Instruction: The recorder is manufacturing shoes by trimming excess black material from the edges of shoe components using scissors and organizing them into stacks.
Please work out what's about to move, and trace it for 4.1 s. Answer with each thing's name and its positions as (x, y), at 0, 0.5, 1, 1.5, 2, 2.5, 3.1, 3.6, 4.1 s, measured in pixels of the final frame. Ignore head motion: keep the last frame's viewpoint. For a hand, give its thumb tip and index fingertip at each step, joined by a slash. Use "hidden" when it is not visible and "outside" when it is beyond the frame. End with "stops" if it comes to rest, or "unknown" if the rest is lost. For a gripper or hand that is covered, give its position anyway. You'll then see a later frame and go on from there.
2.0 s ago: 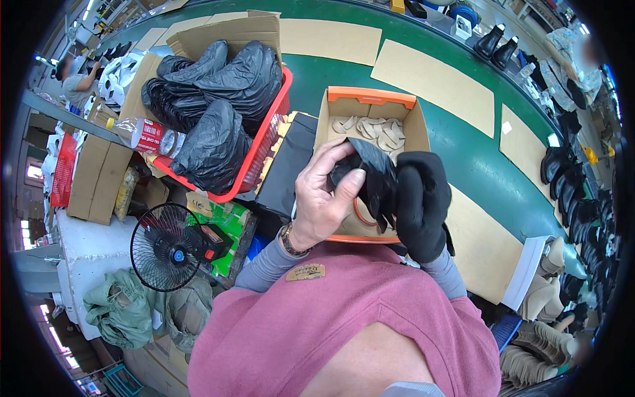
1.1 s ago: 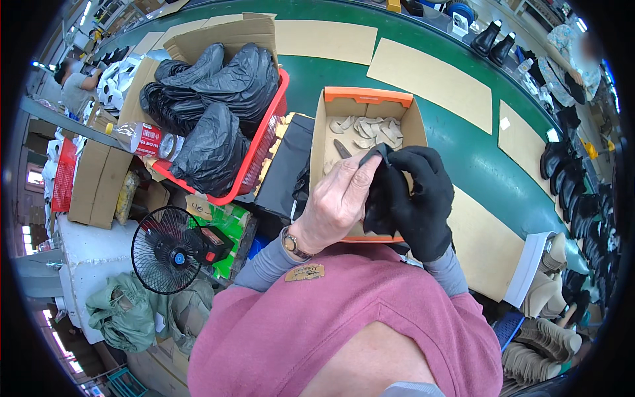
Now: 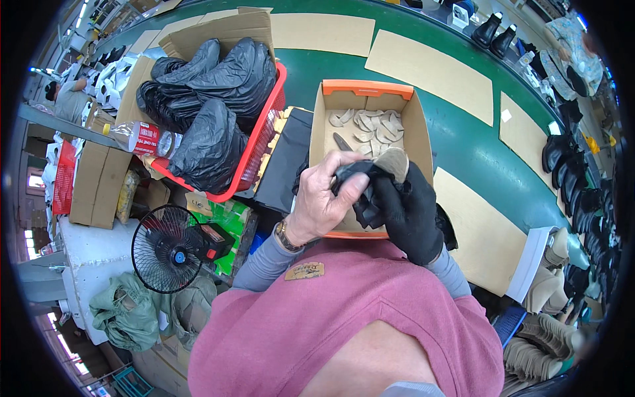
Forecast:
shoe insert wrapped in black plastic: (375, 185) (352, 170) (358, 175) (353, 176) (353, 183) (348, 184) (350, 187) stops
orange-handled scissors: (345, 148) (345, 148) (414, 156) (470, 167) (423, 195) (416, 196) stops
left hand: (364, 175)/(358, 161) (331, 162)/(331, 143) (352, 183)/(325, 159) (337, 188)/(329, 185) (342, 180)/(331, 176) (344, 179)/(332, 148) (339, 175)/(351, 138) (324, 176)/(334, 150) (322, 175)/(332, 150)
right hand: (379, 183)/(378, 169) (382, 153)/(366, 138) (367, 197)/(370, 183) (439, 207)/(440, 185) (417, 243)/(425, 200) (409, 244)/(426, 211) (412, 250)/(430, 211) (423, 238)/(425, 216) (414, 236)/(426, 214)

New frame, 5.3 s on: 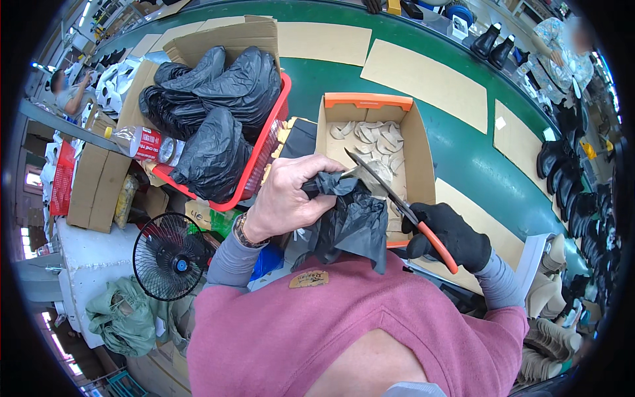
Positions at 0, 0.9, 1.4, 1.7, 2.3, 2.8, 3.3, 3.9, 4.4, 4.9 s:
shoe insert wrapped in black plastic: (352, 213) (348, 215) (343, 218) (360, 203) (382, 213) (375, 193) (364, 156) (359, 166) (375, 154) (364, 131)
orange-handled scissors: (409, 213) (401, 210) (397, 208) (394, 194) hidden hidden (368, 194) stops
left hand: (330, 193)/(338, 172) (341, 194)/(345, 177) (344, 198)/(350, 183) (337, 182)/(355, 151) (359, 205)/(343, 192) (337, 176)/(366, 142) (350, 169)/(366, 147) (316, 156)/(348, 113) (374, 162)/(352, 112) (330, 152)/(298, 111)
right hand: (400, 256)/(413, 233) (390, 257)/(407, 237) (393, 250)/(394, 237) (387, 218)/(393, 217) (393, 158)/(381, 164) (477, 207)/(456, 195) (369, 184)/(365, 146) (385, 179)/(390, 153) (384, 181)/(378, 139) (391, 175)/(438, 125)

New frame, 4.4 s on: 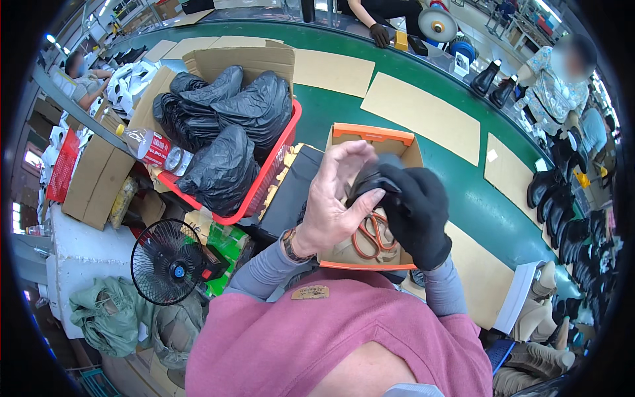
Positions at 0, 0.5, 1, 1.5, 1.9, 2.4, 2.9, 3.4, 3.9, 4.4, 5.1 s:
shoe insert wrapped in black plastic: (377, 181) (369, 160) (361, 161) (204, 97) (199, 151) hidden hidden hidden hidden hidden hidden
shoe insert wrapped in black plastic: (417, 277) (417, 277) (417, 277) (417, 277) (417, 277) (417, 277) (417, 277) (420, 263) (431, 234) (382, 192) (378, 202)
left hand: (376, 187)/(360, 142) (337, 176)/(311, 137) (333, 184)/(309, 143) (226, 136)/(182, 94) (196, 172)/(186, 159) (234, 175)/(208, 142) (237, 188)/(213, 151) (252, 154)/(228, 105) (420, 226)/(447, 196) (368, 194)/(371, 172) (363, 203)/(365, 176)
right hand: (383, 205)/(381, 168) (390, 199)/(432, 157) (394, 165)/(391, 150) (380, 164)/(377, 120) (404, 167)/(396, 139) (407, 169)/(400, 148) (420, 189)/(423, 165) (431, 271)/(442, 261) (461, 219)/(480, 206) (407, 189)/(414, 177) (392, 213)/(404, 172)

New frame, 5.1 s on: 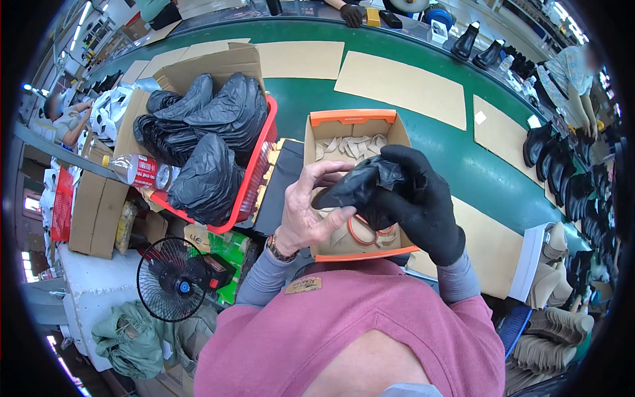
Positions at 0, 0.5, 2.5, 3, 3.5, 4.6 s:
shoe insert wrapped in black plastic: (365, 189) (356, 202) (345, 184) (309, 176) (307, 173) (347, 209)
orange-handled scissors: (364, 226) (364, 226) (364, 226) (358, 219) (372, 211) (404, 211)
left hand: (346, 194)/(343, 165) (318, 173)/(320, 168) (336, 185)/(336, 180) (291, 175)/(283, 165) (286, 168)/(282, 156) (331, 194)/(333, 182)
right hand: (378, 201)/(384, 155) (385, 196)/(388, 179) (364, 201)/(362, 189) (366, 225)/(364, 210) (379, 238)/(376, 234) (411, 266)/(419, 223)

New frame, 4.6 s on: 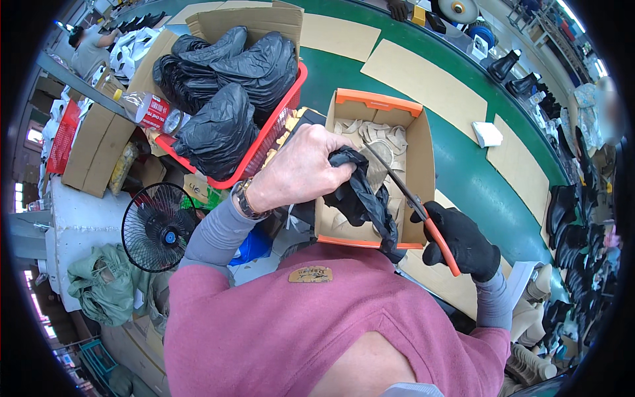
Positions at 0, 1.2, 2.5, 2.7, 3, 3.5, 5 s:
shoe insert wrapped in black plastic: (361, 191) (354, 197) (353, 203) (351, 204) (355, 207) (366, 209) (342, 202)
orange-handled scissors: (417, 206) (413, 207) (410, 206) (407, 209) (409, 204) (409, 205) (394, 195)
left hand: (350, 170)/(354, 159) (348, 169)/(351, 165) (355, 181)/(354, 178) (357, 187)/(354, 184) (361, 189)/(360, 184) (359, 186)/(361, 171) (359, 184)/(357, 182)
right hand: (411, 263)/(426, 223) (402, 252)/(416, 225) (401, 250)/(413, 236) (399, 249)/(412, 236) (400, 243)/(406, 227) (403, 248)/(411, 222) (389, 230)/(385, 223)

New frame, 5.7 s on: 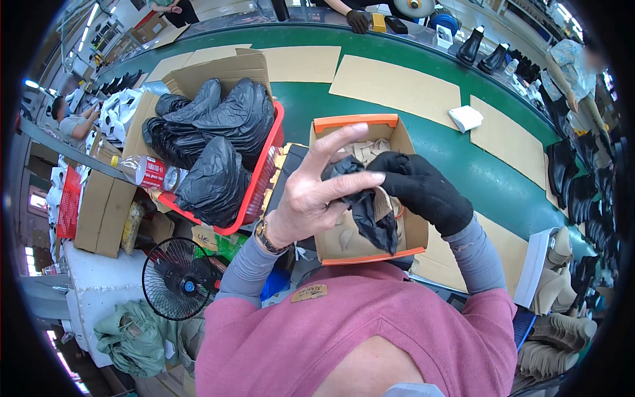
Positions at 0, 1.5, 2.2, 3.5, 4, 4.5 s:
shoe insert wrapped in black plastic: (369, 203) (364, 177) (364, 158) (293, 146) (206, 167) (209, 182)
left hand: (351, 190)/(382, 167) (340, 177)/(366, 168) (342, 165)/(350, 145) (270, 172)/(231, 154) (204, 178)/(187, 170) (205, 201)/(197, 195)
right hand: (376, 180)/(367, 185) (381, 198)/(374, 163) (377, 193)/(386, 175) (319, 144)/(318, 114) (205, 136)/(213, 115) (207, 164)/(208, 148)

